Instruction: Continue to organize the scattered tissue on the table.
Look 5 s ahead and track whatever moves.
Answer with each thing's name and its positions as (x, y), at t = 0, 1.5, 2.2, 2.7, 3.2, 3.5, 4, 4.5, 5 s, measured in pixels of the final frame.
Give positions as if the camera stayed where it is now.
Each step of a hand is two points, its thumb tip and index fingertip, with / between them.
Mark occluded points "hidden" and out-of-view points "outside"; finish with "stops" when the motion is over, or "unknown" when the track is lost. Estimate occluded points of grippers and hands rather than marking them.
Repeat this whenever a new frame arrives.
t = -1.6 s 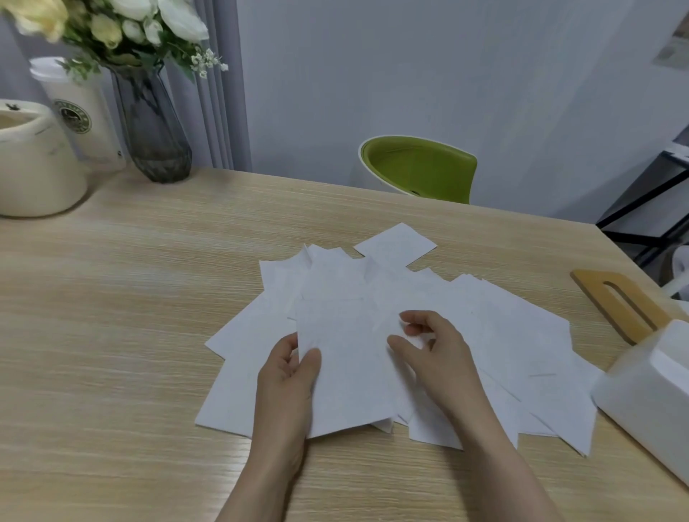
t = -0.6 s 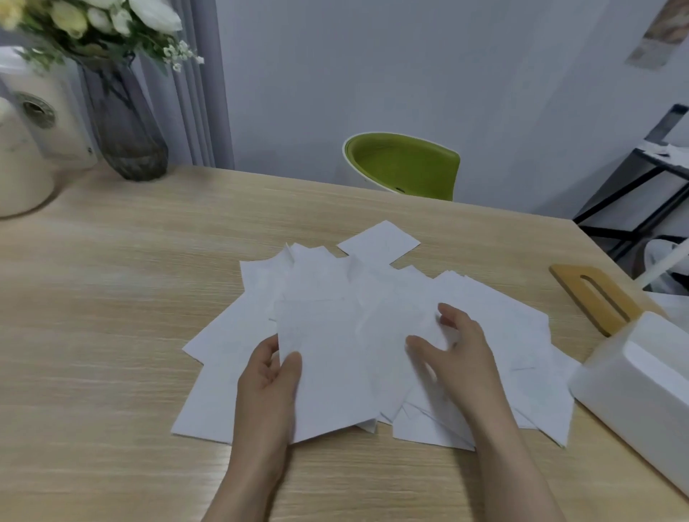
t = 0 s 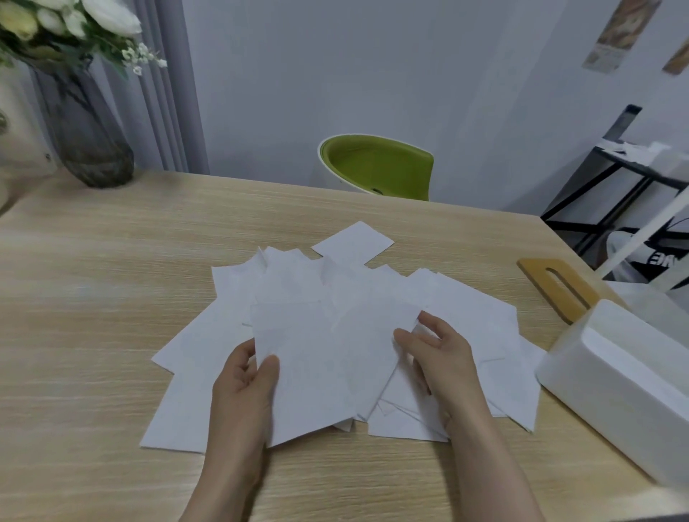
stack of white tissues: (304, 371) (346, 374) (339, 377) (172, 372) (177, 373) (179, 372) (236, 371) (341, 364) (344, 364)
white tissue sheet: (196, 393) (196, 393) (196, 393) (196, 393) (189, 394) (187, 386) (287, 382) (412, 324) hidden
left hand: (277, 359)/(283, 339) (312, 346)/(329, 341) (307, 357)/(317, 338) (142, 356)/(150, 338) (146, 357)/(155, 338) (147, 357)/(155, 339) (200, 352)/(210, 332) (306, 345)/(321, 328) (298, 333)/(324, 328)
right hand: (398, 330)/(411, 309) (373, 350)/(363, 361) (366, 351)/(355, 358) (289, 365)/(289, 354) (248, 377)/(255, 359) (234, 377)/(244, 385) (340, 352)/(338, 359) (447, 322)/(448, 324) (372, 351)/(369, 353)

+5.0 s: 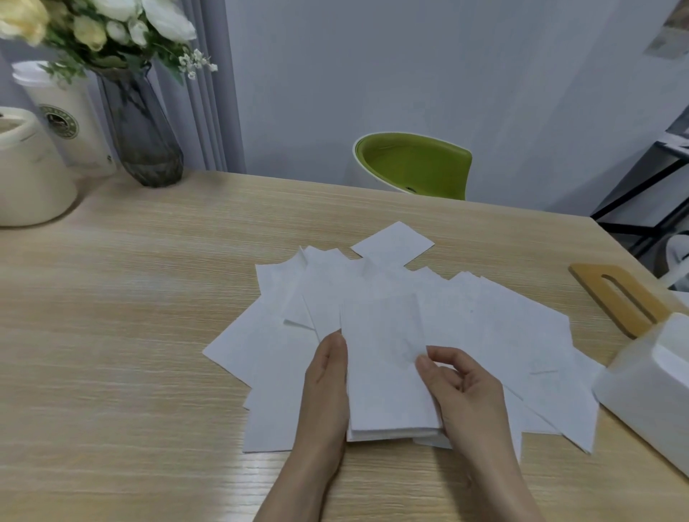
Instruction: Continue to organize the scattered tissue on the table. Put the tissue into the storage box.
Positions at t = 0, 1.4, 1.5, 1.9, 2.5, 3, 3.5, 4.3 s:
stack of white tissues: (389, 368) (437, 371) (438, 360) (515, 360) outside outside outside outside
left hand: (342, 334)/(368, 330) (382, 346)/(392, 299) (384, 341)/(395, 302) (459, 343)/(472, 315) outside outside outside outside/(671, 401)
right hand: (418, 357)/(416, 359) (473, 361)/(476, 325) (487, 367)/(492, 331) (554, 379)/(562, 356) outside outside outside outside

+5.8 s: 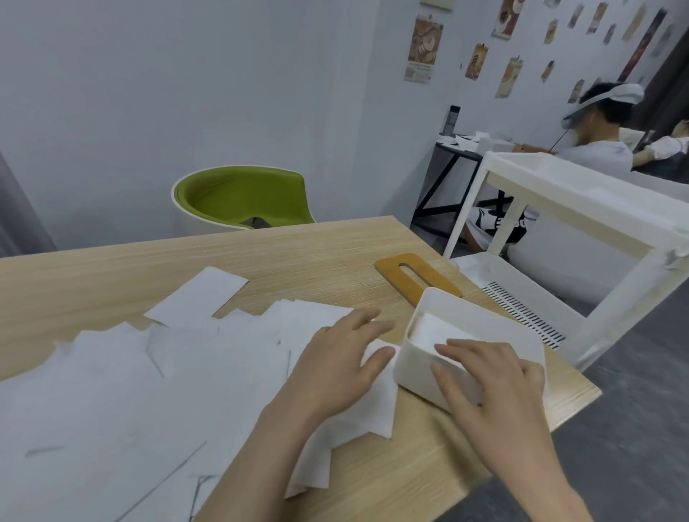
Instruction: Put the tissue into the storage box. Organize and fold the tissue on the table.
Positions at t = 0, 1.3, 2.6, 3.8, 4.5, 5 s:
small stack of white tissues: hidden (253, 405) (256, 412) (72, 468) (69, 470) (109, 463)
white tissue sheet: hidden hidden (150, 407) (150, 407) (158, 421) (200, 409)
left hand: (391, 342)/(397, 313) (194, 438)/(197, 402) (210, 399)/(226, 391) (39, 472)/(44, 451) (34, 473)/(44, 449) (58, 458)/(89, 447)
right hand: (438, 366)/(429, 349) (259, 398)/(293, 363) (274, 396)/(271, 401) (153, 420)/(180, 393) (183, 410)/(196, 407) (227, 395)/(221, 398)

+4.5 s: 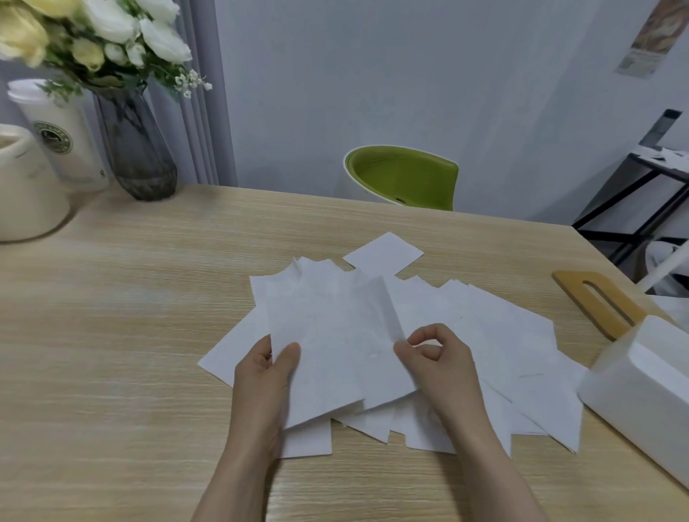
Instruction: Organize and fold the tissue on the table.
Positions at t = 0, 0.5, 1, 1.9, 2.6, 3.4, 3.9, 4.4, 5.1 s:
small stack of white tissues: (312, 355) (338, 362) (319, 366) (346, 365) (442, 358) (487, 367) (498, 375) (541, 374) outside
white tissue sheet: (379, 344) (407, 348) (368, 361) hidden hidden hidden hidden hidden hidden
left hand: (296, 347)/(305, 333) (312, 343)/(333, 344) (307, 340)/(329, 337) (317, 337)/(337, 331) (415, 332)/(427, 312) (448, 334)/(430, 307) (454, 336)/(452, 303) (493, 347)/(501, 326) (653, 346)/(652, 324)
right hand: (397, 344)/(408, 345) (431, 345)/(425, 347) (394, 354)/(387, 362) (375, 358)/(376, 354) (458, 365)/(486, 326) (513, 376)/(533, 333) (531, 386)/(530, 360) (582, 384)/(583, 369) outside

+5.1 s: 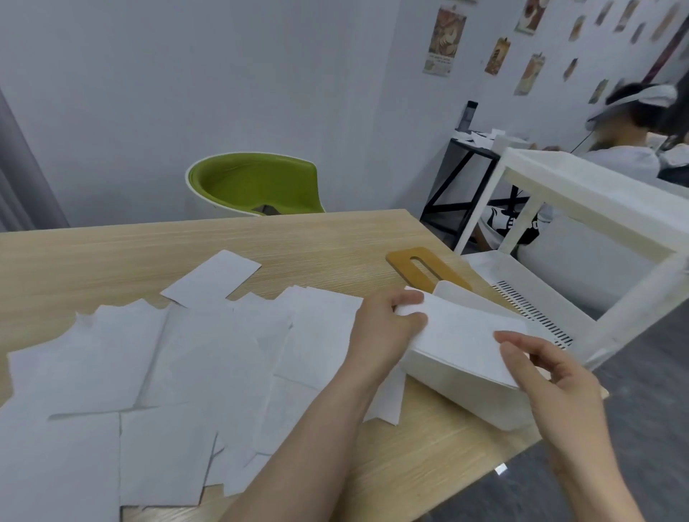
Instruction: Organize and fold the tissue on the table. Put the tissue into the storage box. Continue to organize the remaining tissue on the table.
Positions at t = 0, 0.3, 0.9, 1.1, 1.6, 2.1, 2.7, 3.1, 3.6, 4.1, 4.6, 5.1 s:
small stack of white tissues: (463, 339) (479, 341) (496, 342) (494, 340) (488, 348) (489, 346) (482, 345) (483, 346) (475, 346) stops
left hand: (425, 314)/(426, 293) (442, 316)/(447, 299) (454, 314)/(457, 294) (455, 311)/(457, 290) (458, 319)/(456, 305) (461, 319)/(459, 305) (461, 322)/(433, 351) (454, 320)/(429, 350) (447, 324)/(449, 302) (295, 345)/(304, 319) (255, 384)/(265, 354) (250, 386)/(263, 358)
right hand: (500, 343)/(496, 332) (519, 352)/(508, 344) (525, 354)/(519, 342) (526, 354)/(524, 338) (529, 359)/(508, 355) (528, 353)/(501, 344) (511, 348)/(491, 382) (518, 356)/(506, 388) (497, 353)/(481, 342) (386, 364)/(375, 343) (323, 375)/(340, 341) (339, 365)/(332, 336)

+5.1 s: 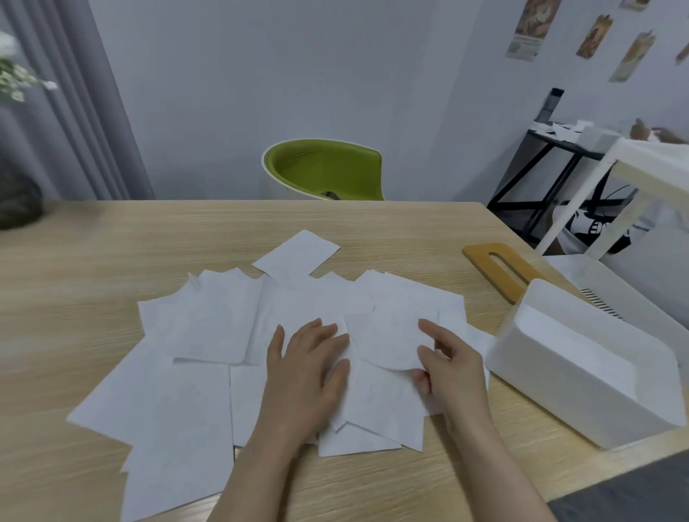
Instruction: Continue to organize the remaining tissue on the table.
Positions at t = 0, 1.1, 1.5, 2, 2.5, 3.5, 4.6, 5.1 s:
folded white tissue: (390, 340) (327, 374) (322, 374) (322, 375) (322, 376) (321, 375) (324, 375) (324, 380)
white tissue sheet: (384, 400) (384, 400) (398, 379) (387, 379) (388, 379) (418, 365) hidden hidden
left hand: (346, 359)/(351, 335) (306, 370)/(313, 360) (302, 371)/(306, 358) (301, 373)/(306, 359) (302, 372)/(306, 358) (299, 372)/(306, 359) (287, 357)/(305, 354) (292, 368)/(304, 349)
right hand: (424, 352)/(417, 322) (407, 385)/(410, 351) (392, 375)/(436, 349) (402, 374)/(424, 367) (384, 394)/(408, 368) (444, 365)/(434, 363) (351, 365)/(340, 354) (354, 370)/(348, 347)

